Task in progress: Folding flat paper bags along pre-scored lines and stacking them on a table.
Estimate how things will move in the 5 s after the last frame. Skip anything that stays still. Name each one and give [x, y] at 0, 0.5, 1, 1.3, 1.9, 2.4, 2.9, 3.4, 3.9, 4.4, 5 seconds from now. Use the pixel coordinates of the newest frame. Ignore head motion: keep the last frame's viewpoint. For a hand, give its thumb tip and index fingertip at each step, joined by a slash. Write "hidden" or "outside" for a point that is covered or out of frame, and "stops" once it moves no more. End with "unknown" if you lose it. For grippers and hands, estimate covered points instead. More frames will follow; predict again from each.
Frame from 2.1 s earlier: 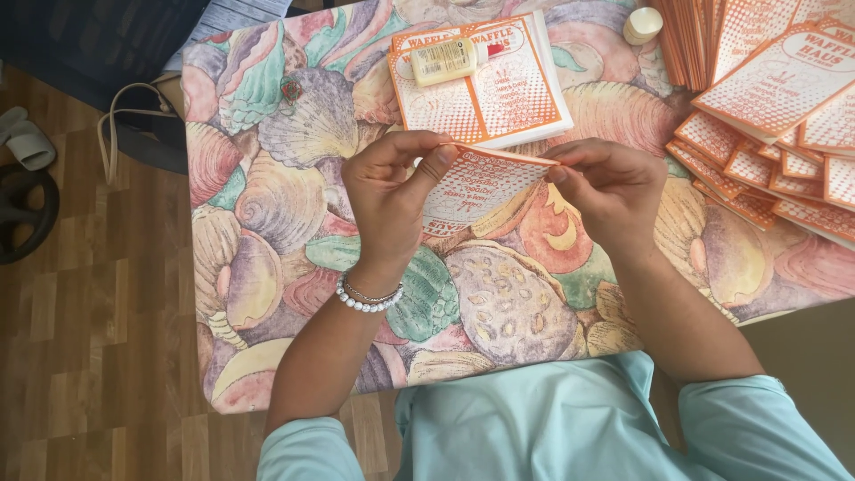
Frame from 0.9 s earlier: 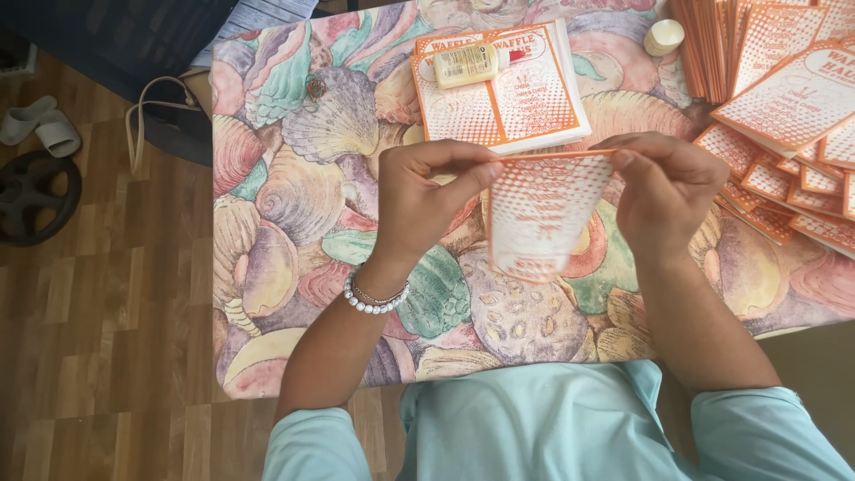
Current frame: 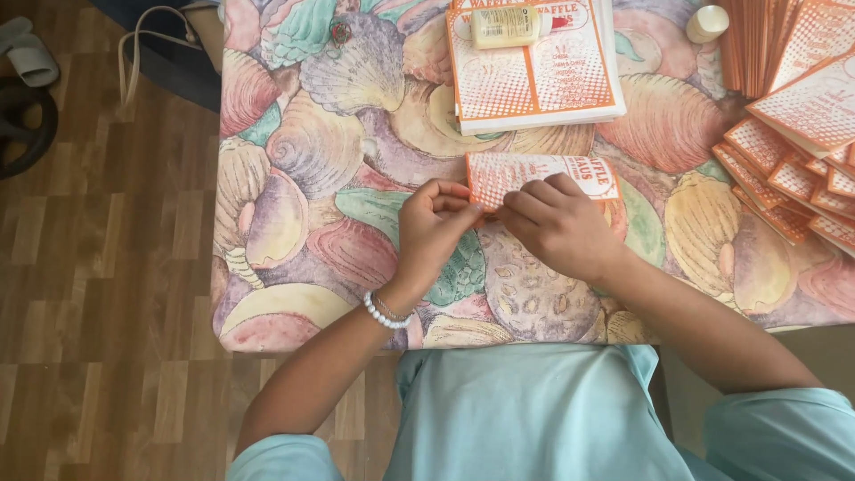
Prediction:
folded orange and white Waffle Haus paper bag: [541, 180] [536, 195] [541, 195] [544, 198] [539, 197] [538, 199] [537, 197] [545, 199] [539, 195] [530, 197] [530, 204]
left hand: [483, 207]/[473, 194] [492, 225]/[500, 196] [487, 237]/[499, 197] [487, 238]/[513, 195] [488, 241]/[510, 195] [487, 244]/[506, 200] [496, 242]/[518, 192] [498, 238]/[514, 196] [490, 242]/[521, 200] [493, 237]/[515, 189] [505, 184]/[501, 161]
right hand: [502, 212]/[509, 216] [518, 240]/[512, 240] [562, 233]/[554, 231] [528, 244]/[518, 243] [582, 228]/[562, 227] [581, 234]/[565, 232] [562, 202]/[543, 185] [608, 158]/[616, 176] [574, 233]/[556, 232] [524, 190]/[505, 164] [590, 170]/[577, 154]

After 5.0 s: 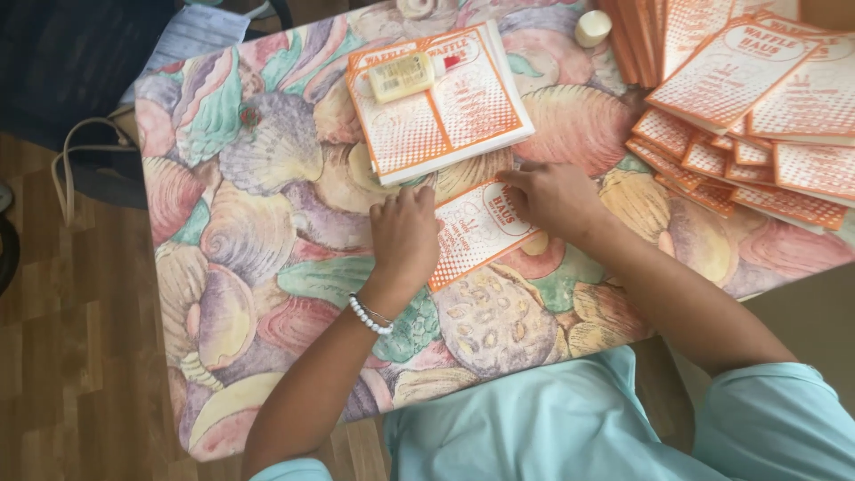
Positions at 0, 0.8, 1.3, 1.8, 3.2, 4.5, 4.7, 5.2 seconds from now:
folded orange and white Waffle Haus paper bag: [477, 230] [523, 139] [783, 103] [725, 102] stops
left hand: [439, 225]/[429, 205] [472, 159]/[464, 156] [437, 184]/[423, 145] [410, 148]/[397, 134] [403, 152]/[370, 126] [389, 130]/[381, 123] [389, 135]/[381, 114] [380, 141]/[370, 91]
right hand: [514, 193]/[499, 180] [571, 162]/[590, 81] [832, 71]/outside [426, 137]/[423, 137] [425, 152]/[428, 139] [422, 143]/[430, 132] [421, 139]/[428, 129] [417, 150]/[408, 120]

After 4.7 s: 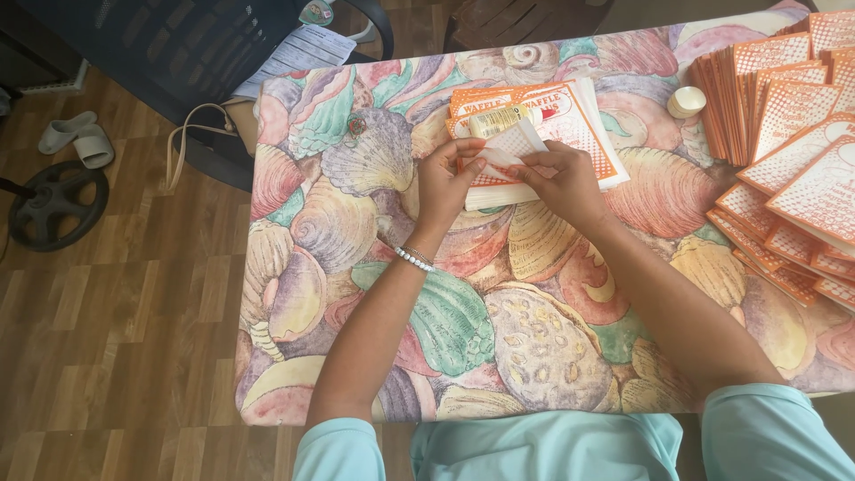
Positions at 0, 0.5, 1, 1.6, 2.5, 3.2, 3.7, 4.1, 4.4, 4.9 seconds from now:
unfolded Waffle Haus paper bag sheet: [534, 140] [534, 137] [527, 139] [545, 31] [525, 178] [529, 186] [526, 178] [525, 183] stops
small glue bottle with red tip: [504, 122] [504, 122] [523, 101] [514, 116] [518, 125] stops
left hand: [488, 162]/[485, 143] [474, 166]/[478, 120] [483, 158]/[481, 159] [462, 41]/[458, 47] [455, 188]/[448, 186] [453, 197]/[461, 195] stops
right hand: [513, 171]/[520, 164] [511, 180]/[509, 152] [521, 121]/[526, 107] [507, 139]/[512, 102] [568, 204]/[585, 178] [573, 205]/[596, 176] [576, 195]/[622, 137] [582, 198]/[608, 155] [577, 199]/[592, 178] [572, 205]/[584, 188]

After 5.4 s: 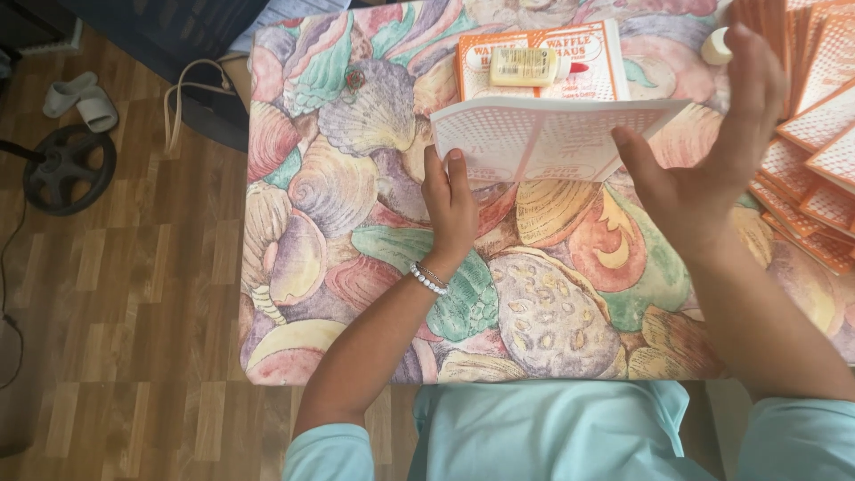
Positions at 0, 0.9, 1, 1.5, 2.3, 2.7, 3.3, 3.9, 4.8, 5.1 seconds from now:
unfolded Waffle Haus paper bag sheet: [537, 139] [562, 269] [559, 259] [561, 261] stops
left hand: [454, 152]/[461, 168] [464, 213]/[462, 195] [480, 210]/[484, 191] [488, 206]/[490, 202] [489, 204]/[489, 204] [486, 205]/[488, 206] [479, 204]/[497, 204] [486, 214]/[500, 211] [473, 219]/[478, 218] [505, 226]/[524, 212]
right hand: [622, 123]/[739, 48] [539, 199]/[535, 195] [533, 201]/[531, 196] [535, 198]/[533, 199] [551, 197]/[549, 189] [558, 199]/[558, 196] [565, 209]/[556, 204] [566, 216]/[557, 213] [563, 215]/[531, 207] [558, 217]/[540, 210]

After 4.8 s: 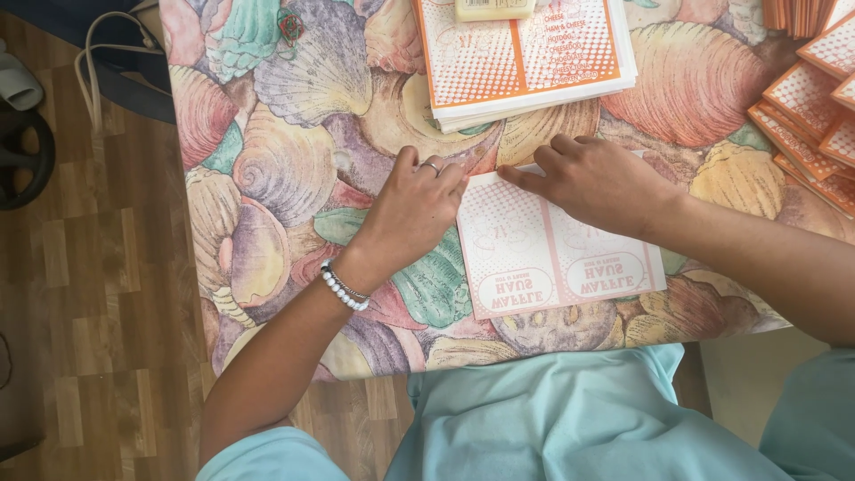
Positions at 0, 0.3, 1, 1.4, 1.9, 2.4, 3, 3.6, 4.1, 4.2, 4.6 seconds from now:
left hand: [451, 192]/[456, 188] [488, 199]/[508, 179] [494, 216]/[506, 174] [497, 208]/[516, 166] [507, 204]/[535, 161] [507, 201]/[545, 159] [508, 192]/[541, 160] [474, 208]/[496, 176] [475, 203]/[490, 178] [477, 201]/[493, 179] [569, 199]/[560, 148]
right hand: [554, 179]/[517, 172] [549, 181]/[527, 173] [589, 174]/[577, 166] [595, 169]/[568, 166] [617, 163]/[596, 158] [627, 166]/[585, 148] [653, 162]/[631, 154] [637, 163]/[625, 162] [558, 176]/[552, 180] [614, 170]/[609, 170] [626, 160]/[618, 166]

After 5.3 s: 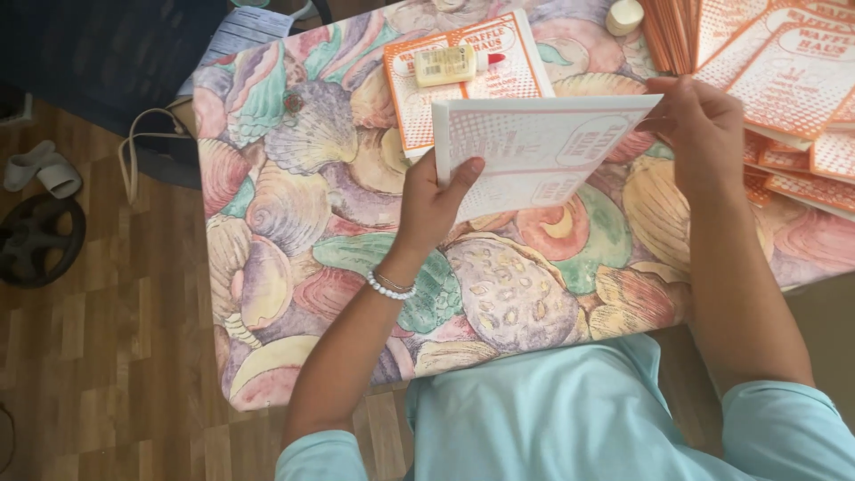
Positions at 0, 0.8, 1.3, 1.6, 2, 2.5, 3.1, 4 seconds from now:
unfolded Waffle Haus paper bag sheet: [528, 158] [510, 181] [495, 253] [495, 249] stops
left hand: [478, 163]/[476, 148] [469, 196]/[477, 190] [428, 225]/[421, 208] [430, 225]/[420, 204] [431, 226]/[421, 199] [431, 228]/[418, 197] [431, 227]/[420, 197] [433, 233]/[442, 190]
right hand: [679, 76]/[647, 89] [425, 118]/[431, 122] [432, 187]/[429, 182] [432, 192]/[429, 184] [431, 190]/[427, 184] [434, 194]/[431, 188] [448, 202]/[448, 198] [495, 179]/[489, 183]

